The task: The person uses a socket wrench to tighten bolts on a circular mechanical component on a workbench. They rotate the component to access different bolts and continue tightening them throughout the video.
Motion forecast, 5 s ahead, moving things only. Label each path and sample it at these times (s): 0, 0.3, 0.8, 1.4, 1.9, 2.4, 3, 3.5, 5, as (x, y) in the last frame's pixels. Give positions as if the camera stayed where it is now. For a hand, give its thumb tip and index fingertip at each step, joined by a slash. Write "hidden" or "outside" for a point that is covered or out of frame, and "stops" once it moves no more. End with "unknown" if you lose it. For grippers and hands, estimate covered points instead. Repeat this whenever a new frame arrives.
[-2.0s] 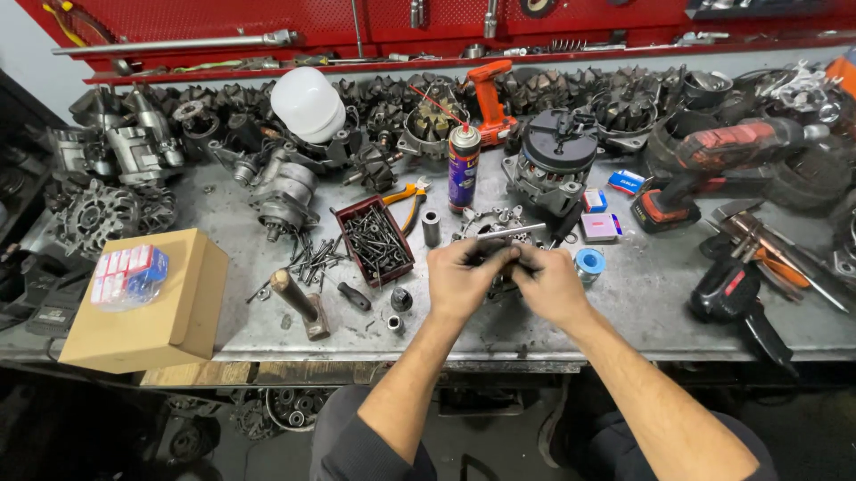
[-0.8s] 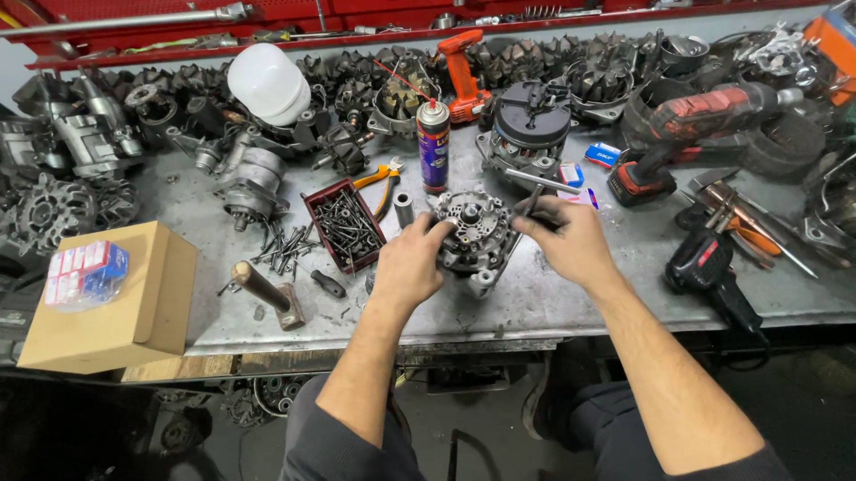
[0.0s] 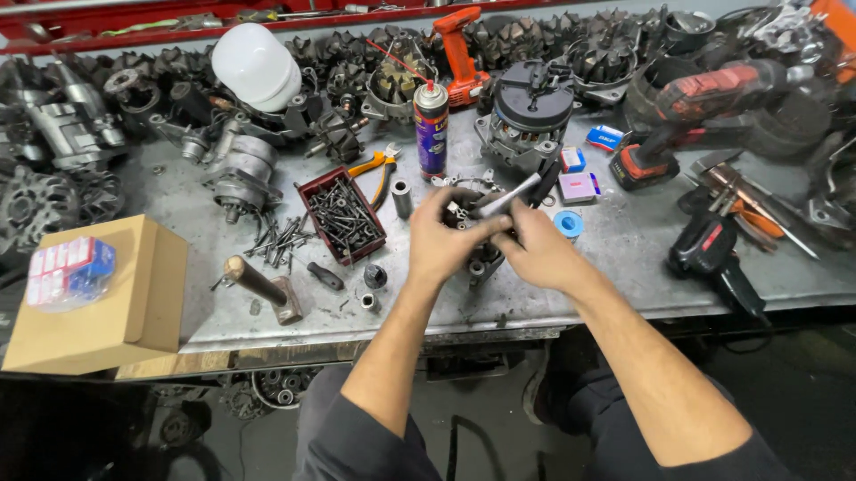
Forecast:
left hand: (503, 223)/(476, 200) (504, 219)/(475, 207) (505, 222)/(474, 209) (501, 224)/(475, 214) (501, 223)/(475, 213) (501, 222)/(473, 212) (505, 226)/(465, 189) (509, 228)/(485, 216) (473, 294)/(475, 191)
right hand: (494, 238)/(500, 227) (494, 234)/(509, 231) (492, 233)/(498, 225) (492, 236)/(500, 221) (490, 235)/(501, 233) (491, 232)/(501, 233) (498, 236)/(502, 233) (502, 230)/(490, 227) (492, 201)/(488, 184)

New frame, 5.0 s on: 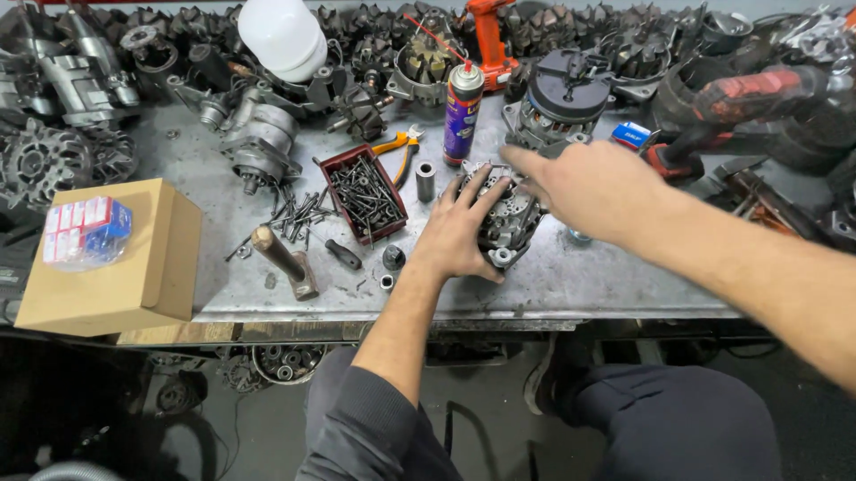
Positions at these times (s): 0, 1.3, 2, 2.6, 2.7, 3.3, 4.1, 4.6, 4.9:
silver T-handle socket wrench: (532, 187) (541, 200) (547, 210) (560, 187) (550, 182) (549, 174) (516, 214) (512, 219) (512, 204)
left hand: (495, 285)/(506, 182) (496, 287)/(503, 173) (496, 282)/(507, 178) (495, 281)/(503, 178) (494, 280)/(503, 178) (509, 278)/(502, 176) (518, 256)/(514, 223) (519, 250)/(516, 237) (520, 245)/(507, 229)
right hand: (530, 191)/(525, 174) (542, 197)/(566, 178) (552, 203)/(559, 172) (584, 215)/(540, 182) (570, 223)/(552, 181) (552, 183)/(557, 180) (521, 217)/(520, 206) (523, 224)/(521, 191) (518, 206)/(523, 206)

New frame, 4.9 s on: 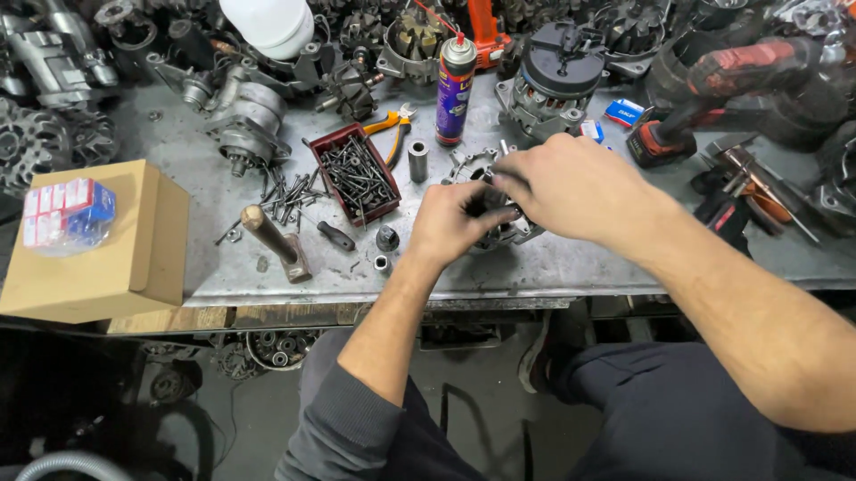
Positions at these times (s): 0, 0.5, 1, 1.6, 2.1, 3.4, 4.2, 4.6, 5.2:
silver T-handle socket wrench: (500, 179) (514, 178) (503, 179) (496, 187) (496, 202) (510, 167) (505, 169) (516, 178) (506, 192)
left hand: (510, 221)/(496, 205) (503, 219)/(508, 201) (508, 219)/(484, 196) (503, 224)/(492, 212) (505, 229)/(499, 213) (471, 256)/(442, 163) (486, 247)/(447, 177) stops
right hand: (506, 180)/(512, 180) (540, 194)/(524, 174) (493, 204)/(502, 196) (514, 179)/(525, 165) (513, 168)/(510, 167) (534, 186)/(527, 174) (558, 187)/(515, 169) (529, 170)/(529, 148) (513, 193)/(527, 168)

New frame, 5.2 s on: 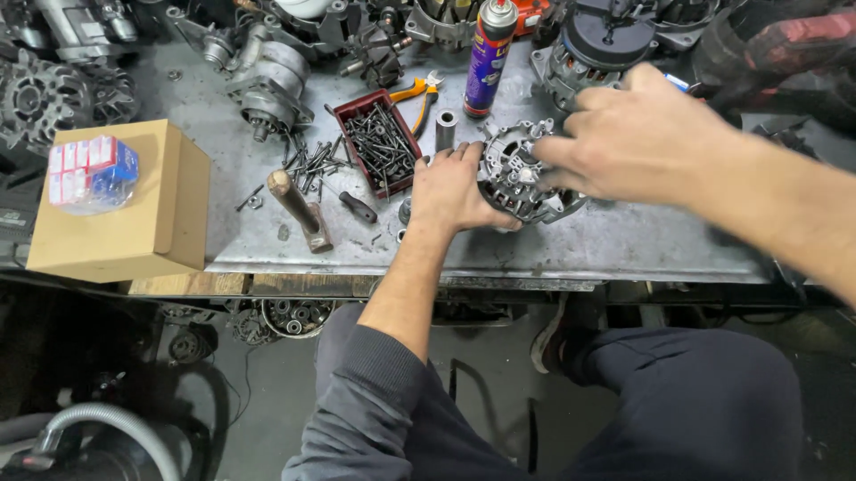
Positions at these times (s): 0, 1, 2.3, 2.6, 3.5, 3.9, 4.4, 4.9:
silver T-handle socket wrench: (540, 171) (523, 167) (600, 110) (601, 98) (552, 163) (557, 173) (553, 160) (556, 162)
round silver alternator with exposed end: (528, 174) (511, 186) (530, 172) (522, 178) (519, 182) (523, 170) stops
left hand: (510, 231)/(472, 153) (476, 228)/(496, 115) (526, 220)/(480, 162) (499, 241)/(488, 207) (473, 178)/(470, 157) (554, 222)/(535, 197) (544, 207)/(536, 193) (539, 203)/(537, 193)
right hand: (549, 172)/(565, 146) (540, 188)/(520, 170) (596, 107)/(596, 95) (617, 82)/(615, 74) (536, 151)/(533, 137) (560, 158)/(551, 122) (617, 149)/(619, 135) (565, 170)/(560, 147)

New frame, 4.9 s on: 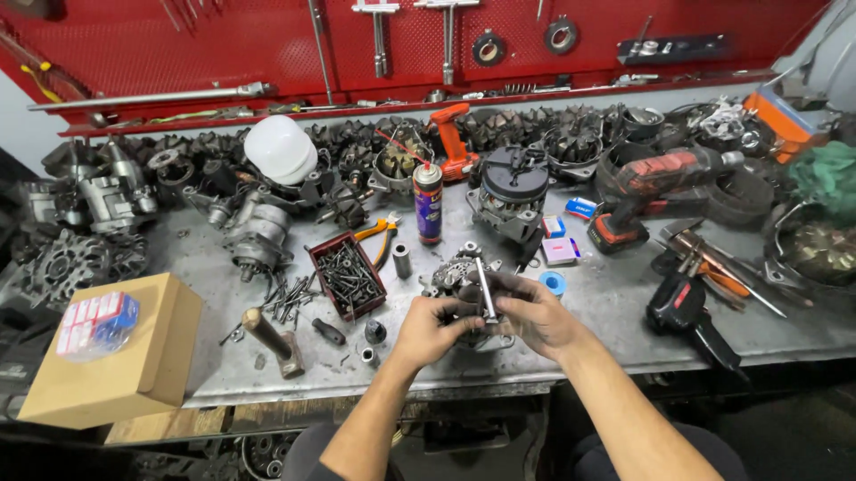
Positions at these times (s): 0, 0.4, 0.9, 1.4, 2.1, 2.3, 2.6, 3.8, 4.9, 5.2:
silver T-handle socket wrench: (484, 290) (468, 288) (469, 287) (466, 293) (471, 289) (473, 285) (475, 289) (475, 293) (481, 309) (481, 303)
round silver alternator with exposed end: (467, 294) (467, 294) (467, 300) (467, 305) (467, 300) (465, 299) (467, 303) (465, 307) (458, 312) (462, 315)
left hand: (479, 325)/(476, 316) (477, 326)/(476, 313) (499, 332)/(490, 313) (491, 341)/(493, 315) (489, 330)/(488, 316) (490, 331)/(488, 317) (492, 336)/(490, 321) (499, 343)/(497, 321) (492, 345)/(491, 330) (492, 343)/(491, 326)
right hand: (489, 297)/(484, 278) (469, 300)/(481, 266) (479, 299)/(473, 261) (486, 305)/(475, 303) (494, 290)/(482, 287) (469, 287)/(495, 278) (500, 290)/(493, 294) (496, 295)/(502, 301) (500, 294)/(480, 282) (508, 311)/(489, 288)

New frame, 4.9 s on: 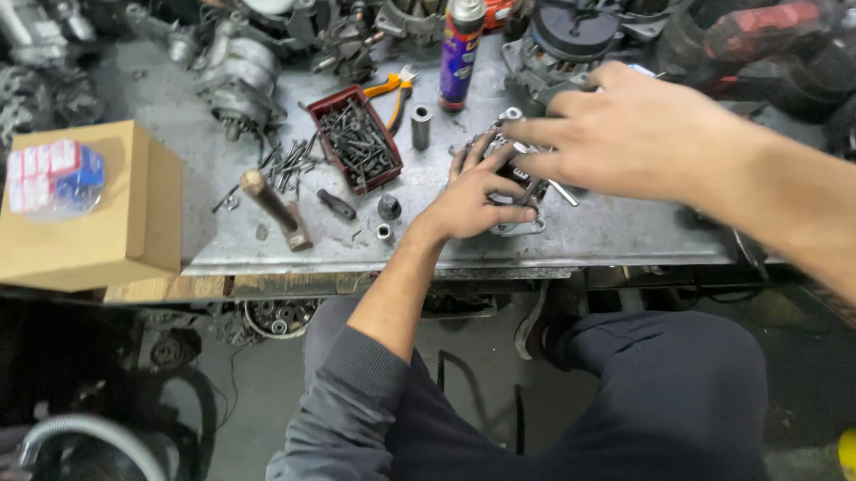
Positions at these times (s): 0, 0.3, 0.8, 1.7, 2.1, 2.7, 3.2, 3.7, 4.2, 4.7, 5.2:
silver T-handle socket wrench: (542, 174) (538, 168) (539, 176) (558, 185) (545, 163) (557, 156) (554, 160) (531, 160) (546, 162) (530, 157) (528, 153)
left hand: (532, 220)/(530, 204) (533, 218)/(530, 200) (528, 214)/(526, 199) (446, 156)/(455, 139) (483, 203)/(467, 164) (544, 198)/(519, 180) (545, 199)/(536, 191) (527, 192)/(516, 163) (525, 198)/(513, 161) (521, 206)/(511, 169) (508, 235)/(497, 136)
right hand: (572, 156)/(546, 140) (571, 180)/(550, 150) (548, 187)/(573, 152) (591, 151)/(575, 133) (559, 131)/(551, 125) (569, 136)/(584, 136) (552, 180)/(548, 164) (518, 180)/(520, 173) (521, 176)/(526, 181) (513, 186)/(526, 180) (563, 153)/(539, 155)

